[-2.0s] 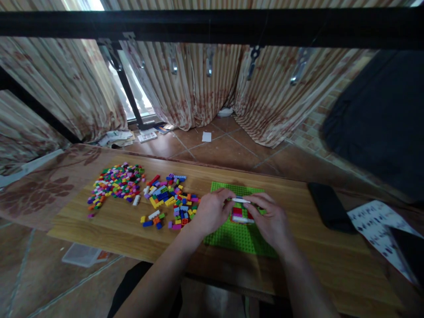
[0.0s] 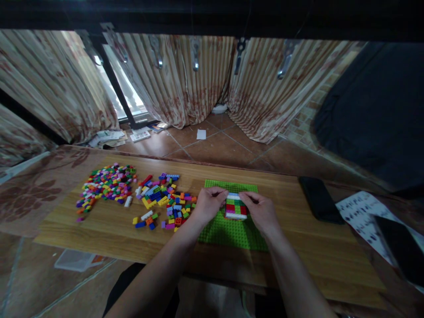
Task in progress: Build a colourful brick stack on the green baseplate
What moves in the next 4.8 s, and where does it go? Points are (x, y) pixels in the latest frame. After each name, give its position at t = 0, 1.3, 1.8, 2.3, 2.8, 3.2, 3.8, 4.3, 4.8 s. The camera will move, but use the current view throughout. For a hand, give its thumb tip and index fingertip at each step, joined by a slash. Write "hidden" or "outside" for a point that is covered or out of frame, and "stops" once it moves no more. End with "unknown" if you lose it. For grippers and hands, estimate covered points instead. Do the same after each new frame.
long light blue brick: (173, 176) (173, 176) (173, 176) (173, 176) (174, 177) (176, 178) (222, 196) (233, 200) (233, 199)
left hand: (229, 192)/(230, 199) (222, 213)/(226, 200) (204, 195)/(211, 185) (152, 175)/(158, 169) (172, 181)/(176, 180) (175, 181)/(178, 181) (220, 199)/(227, 195) (224, 199)/(230, 193) (226, 199)/(229, 198)
right hand: (239, 194)/(237, 196) (244, 200)/(243, 198) (256, 190)/(254, 192) (256, 189)/(256, 191) (254, 189)/(253, 192) (254, 189)/(252, 191) (232, 202)/(229, 193) (240, 203)/(235, 203) (239, 201)/(235, 203)

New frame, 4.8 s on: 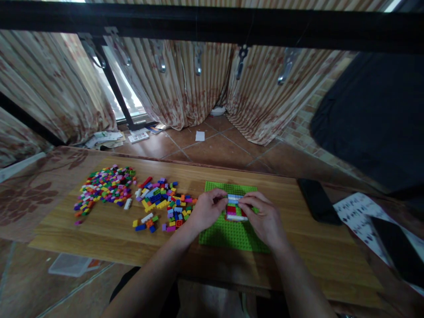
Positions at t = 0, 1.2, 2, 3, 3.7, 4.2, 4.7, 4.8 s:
long red brick: (146, 182) (146, 182) (146, 182) (146, 182) (147, 183) (155, 187) (153, 189) (152, 189)
left hand: (227, 201)/(230, 200) (227, 193)/(227, 202) (228, 199)/(231, 200) (136, 192)/(137, 195) (146, 185)/(144, 188) (149, 189)/(153, 188) (156, 192)/(157, 197) (159, 198)/(161, 202)
right hand: (241, 203)/(236, 205) (255, 192)/(251, 193) (242, 201)/(242, 198) (246, 199)/(245, 198) stops

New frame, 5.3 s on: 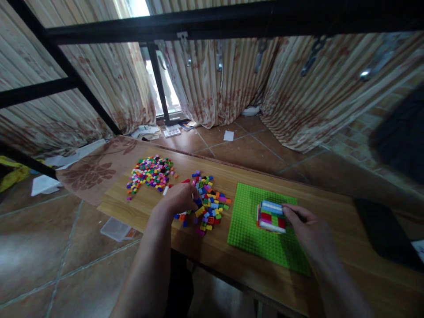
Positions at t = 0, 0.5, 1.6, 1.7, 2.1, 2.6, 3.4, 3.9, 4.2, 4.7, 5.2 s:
dark blue brick: hidden hidden (265, 217) (265, 217) (275, 210) (269, 211) stops
left hand: (192, 208)/(196, 203) (211, 197)/(210, 198) (269, 211)/(262, 220) (267, 209)/(262, 220) (259, 205)/(257, 211) (263, 210)/(262, 211) (265, 208)/(264, 210) (267, 207)/(264, 210) (266, 207)/(264, 209) (246, 185)/(243, 190) (200, 163)/(199, 167)
right hand: (283, 208)/(279, 207) (297, 203)/(291, 202) (265, 220)/(260, 210) (267, 220)/(261, 211) (278, 214)/(272, 207) (273, 214)/(270, 205) (275, 208)/(275, 201) (274, 208)/(273, 201) (273, 207)/(272, 201) (318, 201)/(309, 202) (239, 230)/(233, 227)

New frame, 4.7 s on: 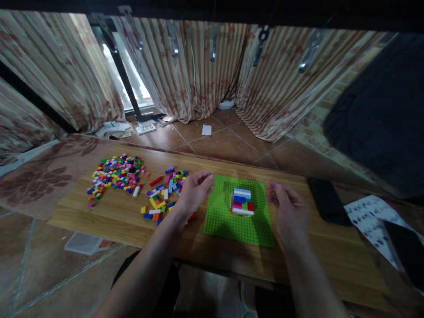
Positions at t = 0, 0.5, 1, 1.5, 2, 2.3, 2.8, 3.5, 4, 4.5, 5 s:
left hand: (216, 177)/(215, 182) (169, 159)/(169, 163) (147, 156)/(148, 159) (139, 157)/(140, 158) (140, 158)/(141, 158) (143, 158)/(143, 158) (147, 158)/(147, 158) (148, 160)/(148, 162) (158, 162)/(158, 163) (189, 171)/(188, 170) (175, 164)/(174, 165)
right hand: (277, 184)/(271, 185) (211, 221)/(204, 219) (192, 226)/(188, 221) (182, 227)/(181, 220) (193, 217)/(186, 213) (186, 218)/(186, 208) (185, 216)/(182, 210) (190, 213)/(186, 209) (186, 220)/(188, 213) (201, 212)/(196, 211) (194, 222)/(187, 221)

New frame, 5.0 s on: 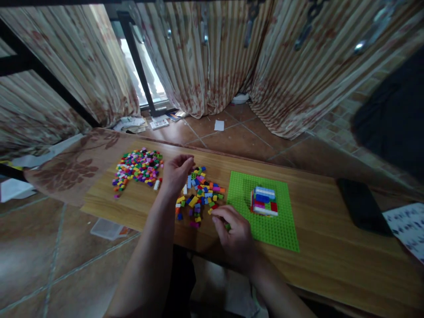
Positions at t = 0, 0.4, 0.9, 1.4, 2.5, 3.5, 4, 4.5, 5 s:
small orange brick: hidden hidden hidden hidden hidden hidden hidden (197, 222) (292, 203)
left hand: (197, 158)/(196, 159) (193, 159)/(192, 159) (186, 155)/(186, 156) (185, 156)/(186, 157) (181, 156)/(182, 157) unknown
right hand: (217, 218)/(209, 217) (217, 217)/(208, 217) (216, 216)/(209, 214) (206, 216)/(193, 209) (209, 213)/(202, 211) (211, 216)/(206, 210) (211, 213)/(204, 207) (223, 236)/(221, 215) (300, 206)/(290, 204)

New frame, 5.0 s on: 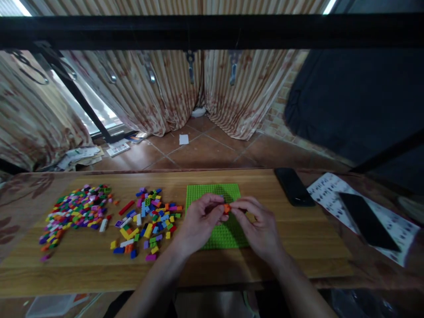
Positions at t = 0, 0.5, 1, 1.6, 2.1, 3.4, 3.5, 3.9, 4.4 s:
left hand: (229, 207)/(228, 204) (221, 210)/(220, 205) (202, 199)/(202, 195) (210, 206)/(209, 197) (208, 202)/(210, 198) (205, 201)/(208, 199) (202, 200)/(205, 198) (206, 210)/(212, 205) (205, 210)/(210, 203)
right hand: (234, 209)/(228, 210) (220, 217)/(216, 211) (231, 206)/(226, 202) (224, 209)/(222, 200) (224, 202)/(227, 194) (237, 193)/(234, 193) (240, 192)/(237, 193) (223, 201)/(224, 197) (224, 201)/(225, 197)

